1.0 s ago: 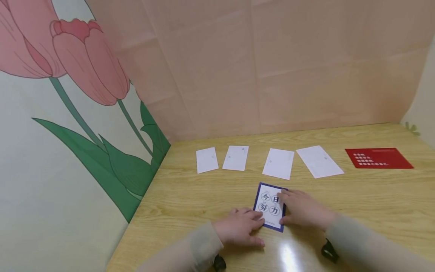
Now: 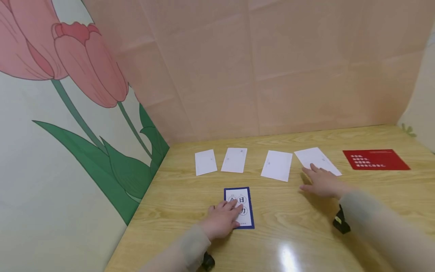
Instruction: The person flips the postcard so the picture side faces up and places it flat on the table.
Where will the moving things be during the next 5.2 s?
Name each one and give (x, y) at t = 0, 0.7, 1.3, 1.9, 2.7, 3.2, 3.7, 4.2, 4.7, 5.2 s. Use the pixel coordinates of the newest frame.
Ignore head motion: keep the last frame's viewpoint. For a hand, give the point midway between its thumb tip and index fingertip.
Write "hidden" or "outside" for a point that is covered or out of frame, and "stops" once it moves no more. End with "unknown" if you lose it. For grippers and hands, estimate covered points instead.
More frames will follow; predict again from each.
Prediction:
blue-bordered postcard: (239, 208) (191, 197) (176, 186) (177, 178) stops
white postcard with dark calligraphy: (317, 162) (315, 162) (317, 165) (323, 172) (332, 193) (317, 210) (288, 207) (272, 205) stops
left hand: (250, 215) (201, 203) (185, 190) (187, 184) (198, 173) (217, 177) (249, 193) (266, 207) (264, 205) (262, 199)
right hand: (307, 179) (318, 171) (322, 175) (327, 183) (345, 209) (336, 219) (305, 211) (290, 208) (293, 204) (293, 201)

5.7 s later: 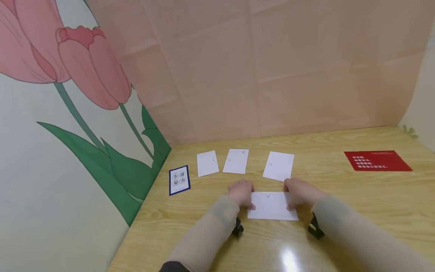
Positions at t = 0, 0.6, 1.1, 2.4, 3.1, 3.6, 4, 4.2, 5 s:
white postcard with dark calligraphy: (272, 206) (272, 205) (272, 205) (271, 193) (270, 185) (270, 182) stops
left hand: (262, 201) (263, 200) (263, 200) (257, 183) (256, 179) (257, 180) (256, 179) (255, 177) (259, 180)
right hand: (295, 202) (295, 201) (295, 201) (294, 182) (295, 177) (296, 175) (296, 178) stops

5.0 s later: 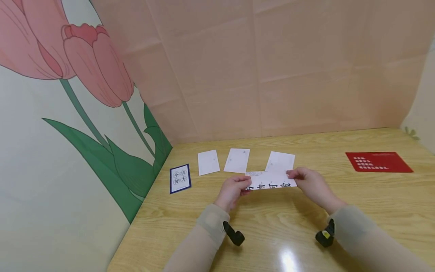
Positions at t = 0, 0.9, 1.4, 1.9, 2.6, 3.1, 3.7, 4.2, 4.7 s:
white postcard with dark calligraphy: (271, 180) (270, 183) (271, 190) (271, 195) (272, 200) (273, 201) (272, 201) (277, 204) (288, 208)
left hand: (260, 180) (259, 181) (259, 185) (260, 188) (261, 195) (262, 197) (262, 195) (278, 179) (284, 178)
right hand: (299, 180) (296, 177) (295, 184) (294, 189) (295, 195) (295, 197) (284, 212) (288, 215) (301, 223)

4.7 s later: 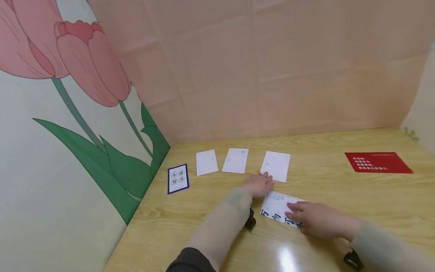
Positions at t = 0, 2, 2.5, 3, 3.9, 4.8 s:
white postcard with dark calligraphy: (287, 210) hidden (324, 163) stops
teal postcard with white back: (275, 166) (272, 200) (272, 202) (271, 201) (273, 201) (274, 205)
left hand: (282, 179) (270, 217) (268, 217) (270, 217) (271, 207) (267, 208)

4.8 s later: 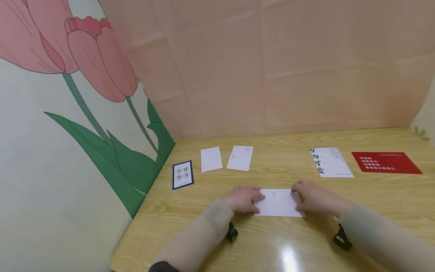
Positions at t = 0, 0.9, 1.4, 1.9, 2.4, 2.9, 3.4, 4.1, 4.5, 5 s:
teal postcard with white back: (279, 202) (279, 202) (279, 201) (279, 201) (277, 199) (275, 189) (275, 186) (275, 183) (278, 183) (279, 180)
left hand: (271, 206) (267, 198) (266, 197) (266, 196) (267, 191) (263, 182) (261, 179) (262, 181) (263, 178) (261, 175)
right hand: (300, 203) (301, 197) (300, 196) (301, 196) (301, 192) (299, 183) (302, 182) (304, 180) stops

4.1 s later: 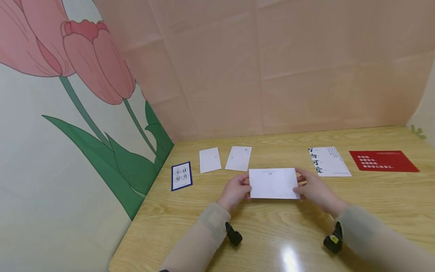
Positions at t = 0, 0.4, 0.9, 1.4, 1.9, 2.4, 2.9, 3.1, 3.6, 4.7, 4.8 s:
teal postcard with white back: (274, 184) (276, 183) (277, 180) (276, 181) (276, 182) (274, 184) (274, 186) (274, 187) (275, 189) (276, 193) (276, 193)

